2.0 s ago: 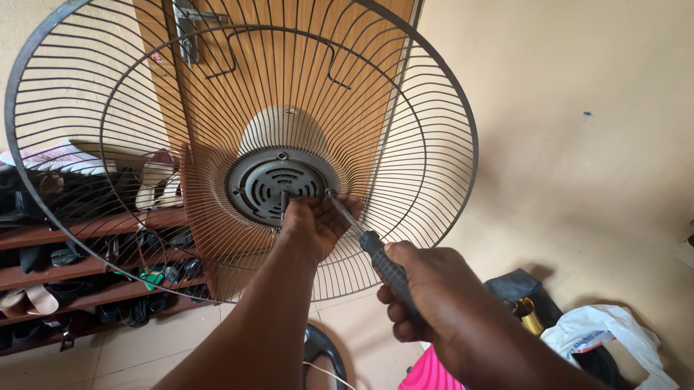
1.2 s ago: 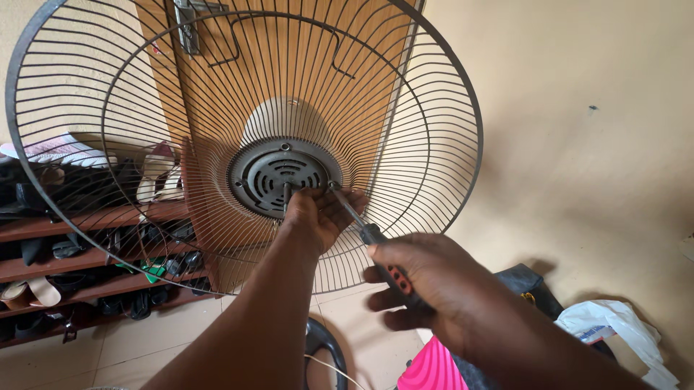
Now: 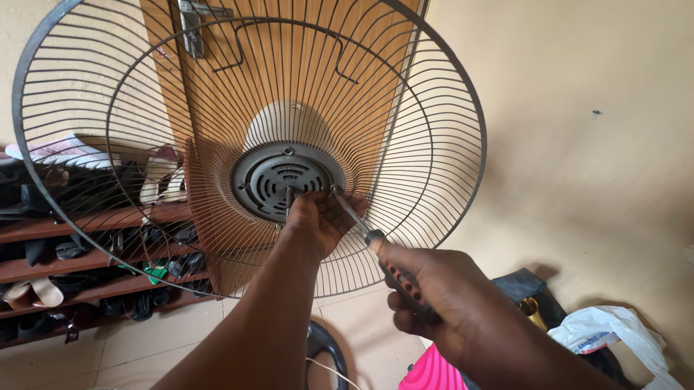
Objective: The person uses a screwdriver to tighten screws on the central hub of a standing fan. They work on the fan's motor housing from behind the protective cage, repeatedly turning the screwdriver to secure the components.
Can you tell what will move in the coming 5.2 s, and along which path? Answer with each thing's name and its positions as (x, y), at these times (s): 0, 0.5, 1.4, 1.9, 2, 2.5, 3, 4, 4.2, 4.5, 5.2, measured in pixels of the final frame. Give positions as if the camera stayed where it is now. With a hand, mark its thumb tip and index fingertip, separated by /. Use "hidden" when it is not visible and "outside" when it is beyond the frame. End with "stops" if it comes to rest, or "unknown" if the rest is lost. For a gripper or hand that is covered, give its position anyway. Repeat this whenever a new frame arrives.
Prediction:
black and red screwdriver: (388, 263) (378, 258) (388, 252) (383, 252) (385, 264) (380, 251) (380, 248) (400, 244) (398, 243) (362, 260) (375, 257)
right hand: (388, 245)/(393, 267) (368, 258)/(372, 271) (390, 240)/(391, 254) (361, 253)/(378, 268) (375, 247)/(381, 269) (373, 266)/(380, 275) (373, 253)/(383, 264) (398, 231)/(400, 247) (400, 230)/(401, 242) (370, 248)/(361, 272) (366, 258)/(370, 275)

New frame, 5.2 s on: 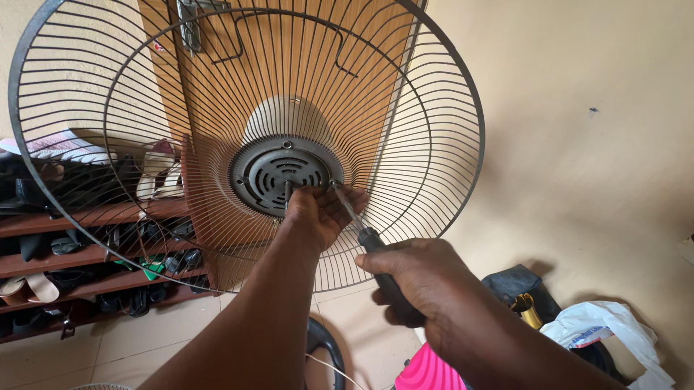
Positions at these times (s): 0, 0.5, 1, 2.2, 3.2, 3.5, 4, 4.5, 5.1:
black and red screwdriver: (375, 249) (382, 244) (388, 246) (389, 244) (388, 240) (398, 230) (399, 231) (404, 222) (320, 287)
left hand: (315, 185)/(342, 188) (311, 184)/(341, 187) (318, 184)/(340, 185) (314, 186)/(341, 188) (319, 182)/(343, 186) (321, 183)/(343, 186) (319, 186)/(341, 187) (327, 192)/(341, 187) (226, 240)/(280, 222)
right hand: (366, 251)/(370, 268) (373, 249)/(383, 254) (384, 233)/(382, 250) (379, 262)/(391, 257) (384, 266)/(399, 261) (409, 257)/(407, 232) (423, 253)/(411, 223) (414, 247)/(419, 216) (326, 293)/(323, 304)

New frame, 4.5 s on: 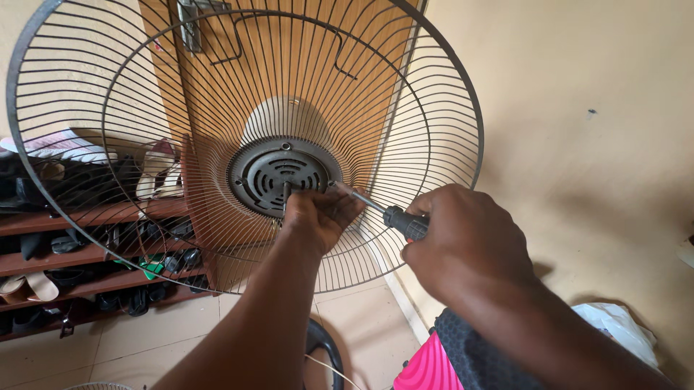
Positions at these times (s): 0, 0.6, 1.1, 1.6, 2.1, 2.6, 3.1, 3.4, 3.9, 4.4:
black and red screwdriver: (402, 222) (319, 287) (187, 333) (122, 387) outside outside outside outside outside outside
left hand: (326, 193)/(341, 188) (227, 241)/(279, 222) outside/(170, 350) outside outside outside outside outside outside outside
right hand: (412, 246)/(417, 216) (324, 292)/(322, 304) (166, 387)/(186, 369) outside outside outside outside outside outside outside

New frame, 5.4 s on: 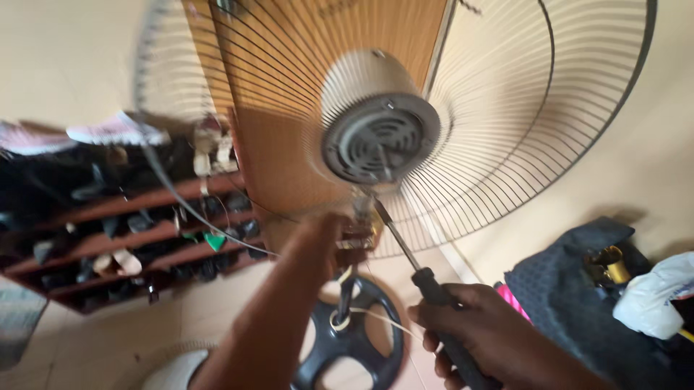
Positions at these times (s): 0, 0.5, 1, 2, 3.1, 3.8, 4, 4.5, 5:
black and red screwdriver: (429, 288) (437, 277) (439, 269) (446, 265) (426, 262) (440, 261) (431, 262) (432, 257) (439, 259)
left hand: (350, 218)/(364, 223) (379, 180)/(400, 183) (394, 171)/(423, 173) (390, 172)/(427, 174) (387, 167)/(420, 172) stops
right hand: (418, 307)/(426, 325) (438, 272)/(426, 297) (438, 264)/(429, 281) (448, 260)/(434, 277) (428, 274)/(411, 281) (446, 273)/(440, 283) (421, 274)/(426, 289) (431, 269)/(421, 288) (423, 269)/(429, 285)

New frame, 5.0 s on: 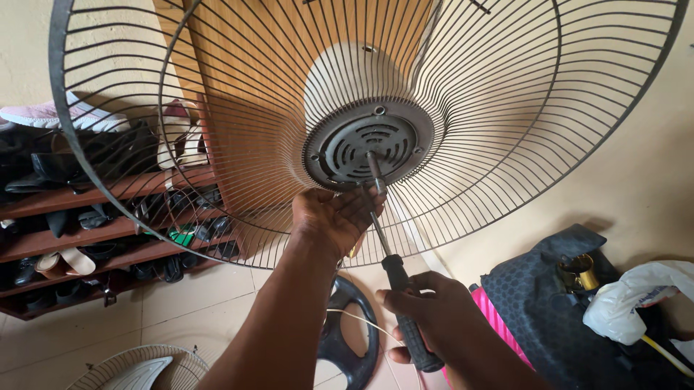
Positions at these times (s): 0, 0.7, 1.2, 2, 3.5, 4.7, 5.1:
black and red screwdriver: (397, 275) (395, 273) (392, 275) (390, 271) (408, 242) (388, 254) (369, 248)
left hand: (331, 193)/(363, 190) (327, 191)/(359, 191) (329, 192)/(363, 192) (328, 192)/(361, 189) (331, 191)/(361, 189) (347, 195)/(371, 194) (347, 193)/(375, 192)
right hand: (382, 290)/(393, 302) (392, 283)/(391, 301) (390, 297)/(387, 294) (384, 285)/(386, 299) (418, 238)/(416, 263) (387, 263)/(388, 293) (380, 240)/(370, 271)

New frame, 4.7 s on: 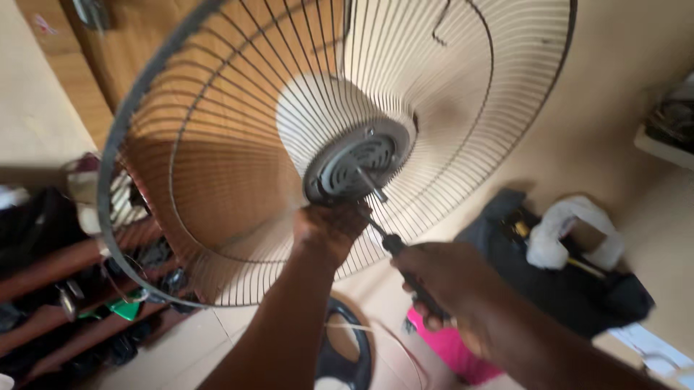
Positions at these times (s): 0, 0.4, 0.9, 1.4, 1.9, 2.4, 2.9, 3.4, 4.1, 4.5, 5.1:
black and red screwdriver: (396, 248) (382, 247) (376, 233) (389, 249) (390, 251) (388, 248) (392, 245) (395, 239) stops
left hand: (326, 207)/(347, 200) (326, 205)/(350, 198) (327, 203)/(352, 193) (329, 204)/(347, 194) (328, 204)/(350, 194) (327, 206)/(350, 195) (325, 207)/(347, 196) (305, 209)/(334, 198) (299, 207)/(320, 193) (289, 209)/(310, 196) (295, 199)/(306, 194)
right hand: (398, 256)/(406, 281) (389, 238)/(390, 267) (371, 244)/(388, 270) (392, 278)/(412, 261) (393, 263)/(406, 300) (392, 260)/(403, 284) (396, 252)/(408, 283) (402, 241)/(404, 271) (400, 234)/(402, 260) (402, 233)/(403, 257) (409, 238)/(402, 258)

